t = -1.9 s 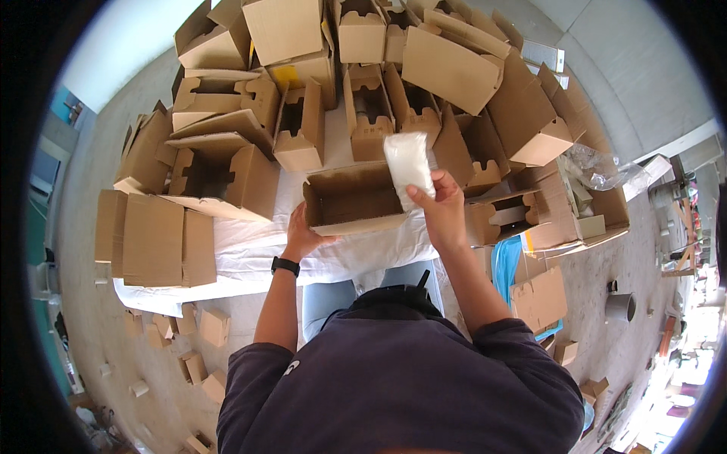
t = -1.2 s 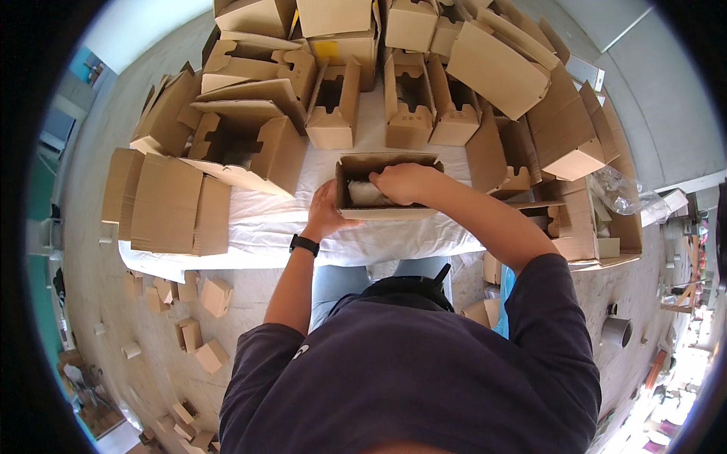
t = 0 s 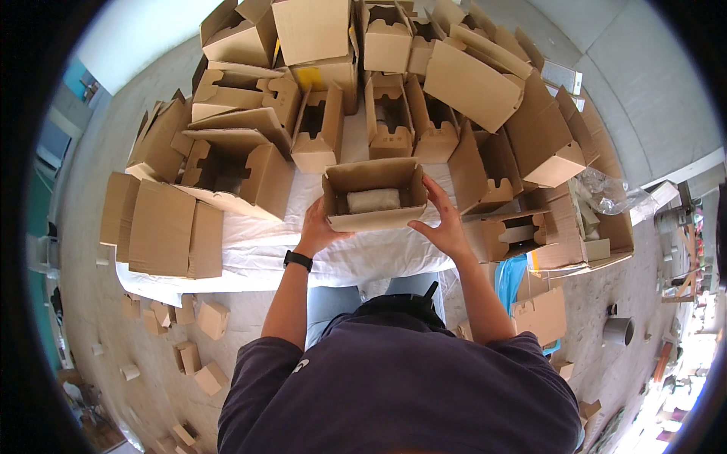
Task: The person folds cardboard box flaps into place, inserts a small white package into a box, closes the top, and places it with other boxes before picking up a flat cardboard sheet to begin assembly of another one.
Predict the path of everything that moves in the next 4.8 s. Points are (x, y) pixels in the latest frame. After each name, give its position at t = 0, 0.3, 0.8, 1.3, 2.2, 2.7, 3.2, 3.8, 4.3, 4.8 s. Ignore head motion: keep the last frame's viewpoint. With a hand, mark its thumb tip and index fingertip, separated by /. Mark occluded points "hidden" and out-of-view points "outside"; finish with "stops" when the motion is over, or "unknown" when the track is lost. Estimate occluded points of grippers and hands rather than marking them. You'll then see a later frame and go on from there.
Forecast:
right hand: (411, 223)/(427, 177) (410, 220)/(429, 185) (405, 222)/(421, 212) (439, 197)/(436, 179) (407, 192)/(410, 170) (434, 196)/(429, 179) (410, 209)/(415, 186) stops

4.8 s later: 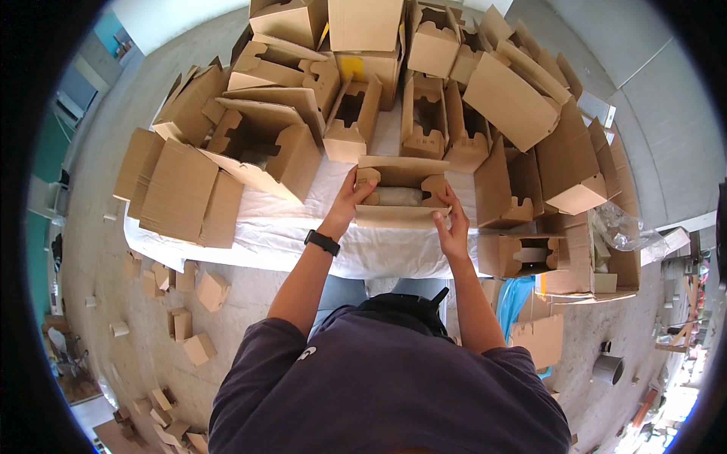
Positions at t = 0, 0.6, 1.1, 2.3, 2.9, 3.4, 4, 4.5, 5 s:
left hand: (372, 179)/(369, 165) (370, 177)/(371, 169) (376, 179)/(359, 153) (353, 178)/(351, 161) (344, 179)/(348, 162) (346, 179)/(349, 164) (349, 178)/(348, 162) (366, 188)/(361, 162) (371, 191)/(365, 163)
right hand: (433, 212)/(441, 194) (433, 213)/(441, 193) (439, 219)/(443, 193) (427, 222)/(429, 196) (430, 208)/(428, 201) (426, 200)/(448, 189) (430, 200)/(448, 171) stops

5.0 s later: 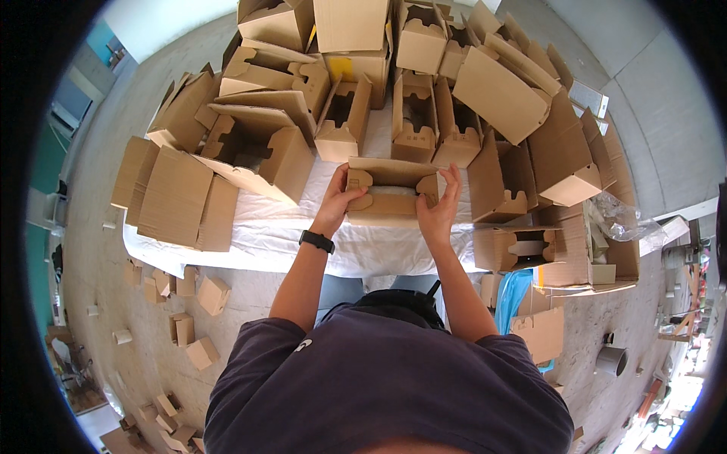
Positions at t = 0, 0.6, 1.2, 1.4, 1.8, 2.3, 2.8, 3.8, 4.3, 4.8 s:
left hand: (364, 189)/(357, 162) (362, 190)/(358, 170) (386, 216)/(381, 183) (385, 218)/(382, 186) (382, 217)/(381, 184) (380, 218)/(377, 177) (373, 216)/(360, 173) (364, 222)/(354, 164) (365, 221)/(354, 161) (368, 225)/(348, 162)
right hand: (426, 196)/(443, 167) (425, 195)/(431, 179) (420, 207)/(430, 191) (421, 210)/(429, 194) (423, 211)/(432, 188) (425, 214)/(436, 183) (426, 218)/(435, 190) (412, 223)/(434, 168) (413, 222)/(435, 169) (424, 218)/(448, 175)

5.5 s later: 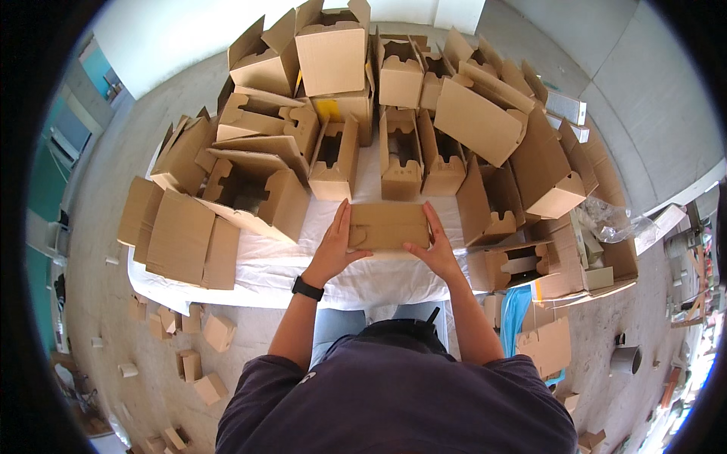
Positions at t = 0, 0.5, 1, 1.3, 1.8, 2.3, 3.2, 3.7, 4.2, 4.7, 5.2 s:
left hand: (370, 255)/(349, 203) (370, 255)/(348, 202) (369, 255)/(348, 203) (368, 254)/(348, 203) (367, 253)/(348, 202) (367, 253)/(349, 202) (367, 254)/(348, 202) (368, 252)/(348, 203) (368, 253)/(348, 202) (355, 265)/(341, 213) (355, 268)/(342, 219)
right hand: (405, 247)/(425, 204) (406, 247)/(425, 205) (405, 247)/(424, 205) (409, 249)/(422, 212) (412, 251)/(425, 229) (418, 250)/(428, 226) (420, 251)/(429, 224) (431, 224)/(437, 209) (420, 222)/(424, 210) (417, 260)/(425, 217) (414, 267)/(424, 225)

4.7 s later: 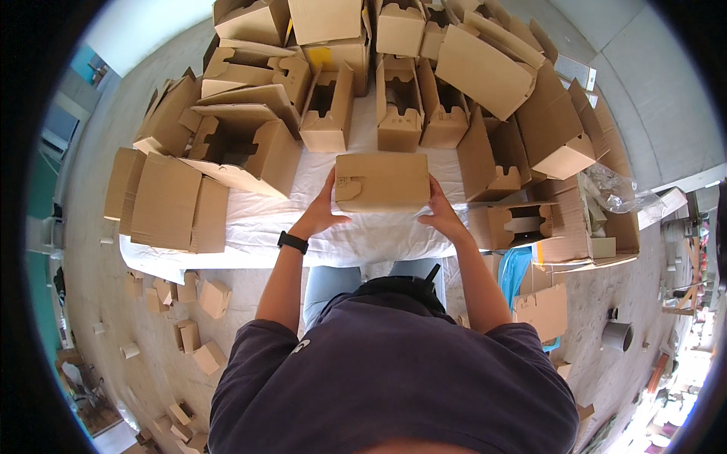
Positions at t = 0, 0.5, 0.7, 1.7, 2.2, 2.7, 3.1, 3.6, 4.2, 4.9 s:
small brown cardboard box: (382, 183) (380, 188) (376, 191) (381, 175) (381, 177) (377, 177) (374, 177) (375, 178) (379, 183) (364, 191)
left hand: (351, 220)/(335, 166) (350, 223)/(337, 171) (347, 223)/(335, 174) (347, 179)/(356, 188) (346, 180)/(355, 191) (357, 217)/(330, 175) (356, 214)/(327, 169) (356, 215)/(329, 171) (359, 217)/(328, 177) (349, 232)/(314, 194)
right hand: (416, 214)/(424, 170) (413, 221)/(424, 177) (412, 226)/(422, 181) (422, 193)/(423, 175) (401, 202)/(422, 171) (407, 206)/(419, 177) (406, 209)/(416, 186) (408, 207)/(417, 186) stops

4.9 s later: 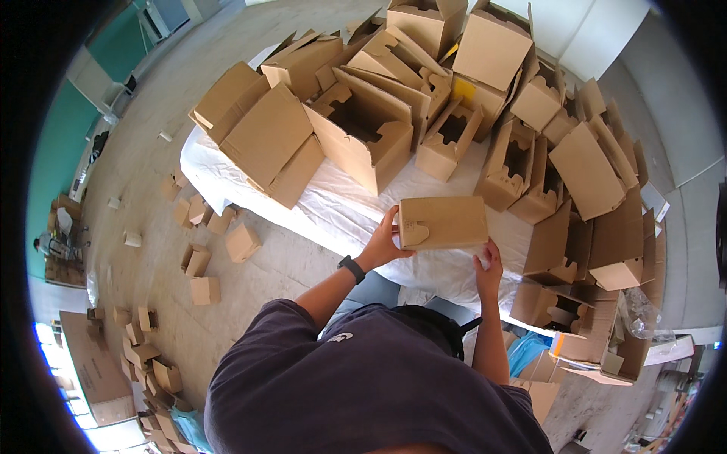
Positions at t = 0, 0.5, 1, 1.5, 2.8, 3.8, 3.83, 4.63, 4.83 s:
small brown cardboard box: (443, 224) (317, 30) (287, 28) (289, 23) (331, 26) hidden hidden hidden hidden
flat cardboard sheet: (538, 400) (538, 400) (538, 400) (538, 400) (538, 400) (538, 400) (538, 400) (525, 408) (525, 410)
left hand: (415, 252)/(401, 204) (305, 72)/(274, 51) (284, 50)/(249, 49) (287, 45)/(254, 45) (301, 38)/(275, 24) (426, 243)/(435, 219) stops
right hand: (475, 257)/(487, 240) (476, 259)/(489, 240) (474, 257)/(486, 238) (475, 256)/(486, 238) (473, 258)/(483, 240) (482, 397)/(500, 399) (487, 399)/(506, 402) (491, 398)/(497, 400) (493, 397)/(494, 398)

